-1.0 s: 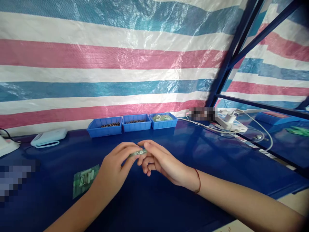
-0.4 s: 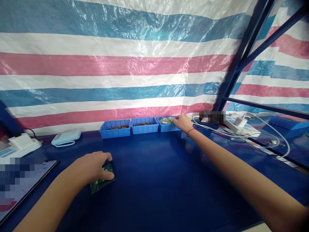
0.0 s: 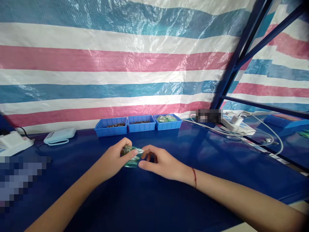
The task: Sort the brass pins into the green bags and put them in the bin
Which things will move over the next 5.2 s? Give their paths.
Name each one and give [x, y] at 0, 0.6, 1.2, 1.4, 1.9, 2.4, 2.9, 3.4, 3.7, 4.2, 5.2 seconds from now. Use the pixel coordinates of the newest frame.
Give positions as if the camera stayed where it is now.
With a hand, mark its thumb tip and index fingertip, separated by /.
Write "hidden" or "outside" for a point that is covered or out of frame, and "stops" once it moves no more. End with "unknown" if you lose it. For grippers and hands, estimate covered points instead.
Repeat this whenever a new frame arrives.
small green bag of pins: [133, 157] [153, 150] [145, 149] [153, 142] [168, 116] hidden hidden hidden hidden hidden hidden
blue plastic bin: [112, 128] [112, 128] [112, 128] [112, 128] [112, 128] [112, 128] [107, 146] [145, 148] [155, 139] [158, 139] [154, 137]
pile of brass pins: [116, 125] [116, 125] [116, 125] [116, 125] [116, 125] [116, 125] [109, 142] [146, 145] [151, 141] [153, 147] [156, 161]
left hand: [136, 151]/[130, 153] [143, 145]/[147, 148] [143, 149]/[143, 152] [146, 154]/[148, 143] [135, 148]/[138, 141] [116, 133]/[113, 129] [113, 156]/[114, 133] [153, 157]/[150, 129] [151, 148]/[146, 130] [153, 153]/[152, 136] [165, 169]/[165, 150]
right hand: [141, 159]/[142, 154] [150, 155]/[151, 155] [154, 143]/[148, 143] [161, 137]/[157, 135] [169, 119]/[168, 118] [156, 137]/[154, 131] [150, 146]/[148, 137] [153, 157]/[147, 129] [162, 146]/[157, 118] [155, 146]/[152, 127] [158, 154]/[154, 119]

